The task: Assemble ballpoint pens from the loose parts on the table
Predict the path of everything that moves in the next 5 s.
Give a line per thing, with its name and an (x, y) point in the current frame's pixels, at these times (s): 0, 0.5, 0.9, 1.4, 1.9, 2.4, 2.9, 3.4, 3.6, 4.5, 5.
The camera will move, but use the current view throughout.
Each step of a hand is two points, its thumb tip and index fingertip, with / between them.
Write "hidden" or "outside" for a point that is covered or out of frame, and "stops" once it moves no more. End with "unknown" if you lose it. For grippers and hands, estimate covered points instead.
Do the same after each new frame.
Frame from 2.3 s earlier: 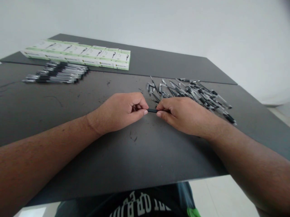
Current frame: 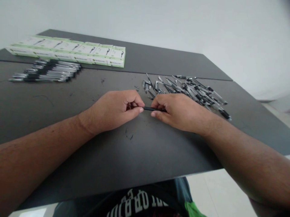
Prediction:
ballpoint pen with black grip: (153, 109) (154, 103) (172, 85) (170, 93) (170, 94) (161, 101) (163, 97) (156, 108) (157, 106) (157, 99) (155, 103)
silver pen tip cone: hidden (144, 100) (162, 80) (159, 90) (158, 92) (150, 99) (152, 94) (143, 107) (144, 104) (149, 98) (148, 103)
clear pen cap with black clip: hidden hidden (156, 105) (156, 105) (156, 105) (156, 105) (155, 101) (147, 113) (146, 111) (141, 98) (145, 103)
left hand: (139, 109)/(139, 108) (139, 107)/(142, 98) (138, 106)/(140, 99) (139, 108)/(140, 104) (139, 108)/(140, 106) (139, 108)/(140, 106) (139, 108)/(141, 106) (143, 115)/(142, 115) (142, 111)/(140, 112) (136, 97)/(135, 97) (140, 105)/(140, 102)
right hand: (153, 111)/(151, 111) (156, 104)/(152, 104) (168, 89)/(168, 90) (167, 97)/(169, 99) (165, 102)/(168, 102) (158, 108)/(160, 108) (160, 104)/(161, 106) (152, 116)/(151, 114) (151, 111)/(152, 111) (159, 100)/(156, 104) (157, 103)/(153, 105)

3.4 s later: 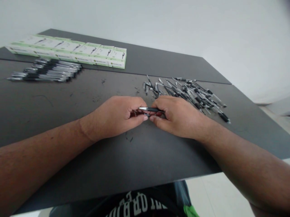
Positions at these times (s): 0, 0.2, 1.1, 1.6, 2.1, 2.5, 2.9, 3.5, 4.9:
ballpoint pen with black grip: (156, 110) (157, 109) (157, 102) (156, 105) (155, 106) stops
silver pen tip cone: (143, 108) (144, 106) (150, 100) (148, 104) (147, 105) (147, 106) (147, 107) (146, 107) hidden
clear pen cap with black clip: (147, 115) (146, 113) (141, 100) (146, 105) (145, 105) (145, 106) (145, 107) (145, 108) (140, 105)
left hand: (143, 117)/(142, 117) (143, 113)/(140, 114) (137, 99)/(136, 99) (141, 107)/(140, 104) (141, 108)/(141, 106) (142, 108)/(141, 106) (142, 108)/(140, 108) (142, 109)/(141, 108) (140, 108)/(143, 106)
right hand: (152, 118)/(151, 116) (151, 114)/(153, 113) (159, 102)/(156, 106) (158, 105)/(154, 107) (157, 106)/(154, 109) (157, 106)/(153, 110) (157, 107)/(153, 110) (156, 107)/(152, 111) (156, 107)/(149, 105)

